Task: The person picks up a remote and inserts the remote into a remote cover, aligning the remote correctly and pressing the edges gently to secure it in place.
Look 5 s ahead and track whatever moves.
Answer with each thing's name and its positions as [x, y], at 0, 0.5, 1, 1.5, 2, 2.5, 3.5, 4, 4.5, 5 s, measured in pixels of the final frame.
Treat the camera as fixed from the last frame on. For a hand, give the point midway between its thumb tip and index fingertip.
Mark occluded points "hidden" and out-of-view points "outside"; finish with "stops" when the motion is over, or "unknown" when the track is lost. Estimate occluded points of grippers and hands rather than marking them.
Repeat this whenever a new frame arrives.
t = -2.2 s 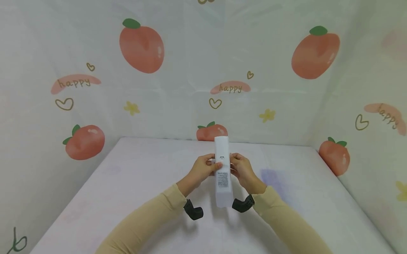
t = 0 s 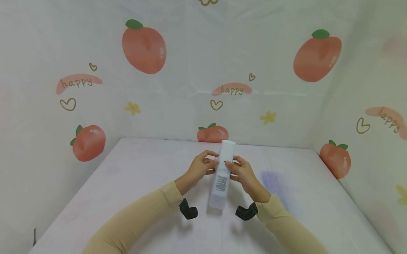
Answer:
white remote in translucent cover: [223, 174] [219, 173] [222, 184] [219, 180] [224, 176] [221, 181] [221, 177] [221, 179] stops
left hand: [217, 159] [217, 162] [222, 172] [217, 170] [215, 162] [215, 167] [220, 164] [219, 166] [220, 168] [219, 169]

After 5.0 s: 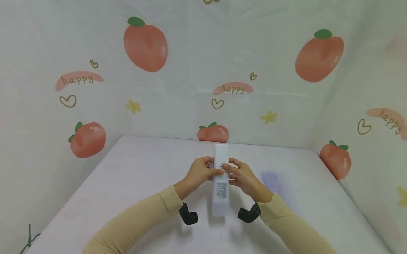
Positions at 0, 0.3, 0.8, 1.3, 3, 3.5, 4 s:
left hand: [220, 168] [215, 162] [215, 164] [213, 161] unknown

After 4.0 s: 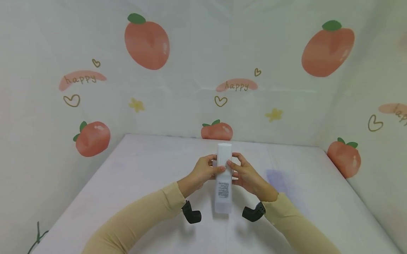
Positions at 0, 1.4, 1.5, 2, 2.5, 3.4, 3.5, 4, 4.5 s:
right hand: [226, 159] [222, 165] [221, 166] [227, 162] [226, 164] [226, 158] [225, 156] [227, 157] [226, 162]

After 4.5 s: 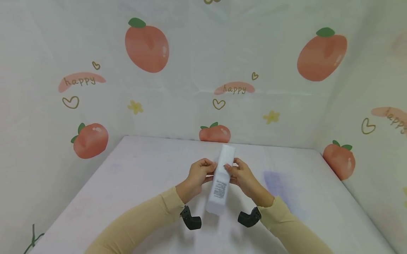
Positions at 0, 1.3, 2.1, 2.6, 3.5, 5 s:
white remote in translucent cover: [221, 180] [220, 173] [221, 182] [216, 198] [223, 182] [223, 178]
left hand: [214, 165] [219, 162] [221, 168] [219, 186] [217, 166] [216, 162]
right hand: [224, 163] [225, 162] [225, 162] [266, 141] [222, 164] [223, 162]

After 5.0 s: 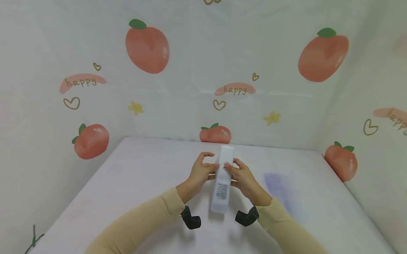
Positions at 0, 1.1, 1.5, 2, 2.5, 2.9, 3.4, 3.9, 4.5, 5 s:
white remote in translucent cover: [223, 179] [223, 183] [220, 178] [222, 177] [220, 178] [215, 182] [222, 173] [219, 171] [220, 174] [219, 181]
left hand: [216, 163] [224, 170] [220, 167] [213, 166] [214, 165] [212, 164] [216, 158] [218, 159] [219, 162] [219, 169]

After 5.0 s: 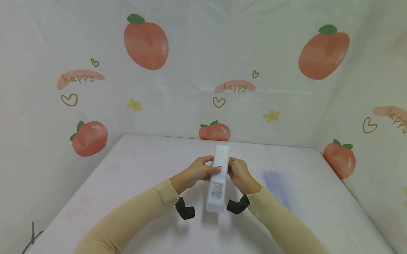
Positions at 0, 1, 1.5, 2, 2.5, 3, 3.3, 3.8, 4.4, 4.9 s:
white remote in translucent cover: [219, 179] [224, 173] [223, 177] [215, 198] [221, 182] [217, 179] [216, 176] [220, 182] [220, 174] [223, 172]
left hand: [219, 167] [217, 165] [217, 160] [191, 139] [213, 164] [217, 165] [216, 162] [221, 167] [219, 160] [217, 164]
right hand: [222, 161] [226, 159] [224, 162] [212, 183] [222, 168] [223, 164] [222, 167] [224, 163] [223, 160] [224, 159]

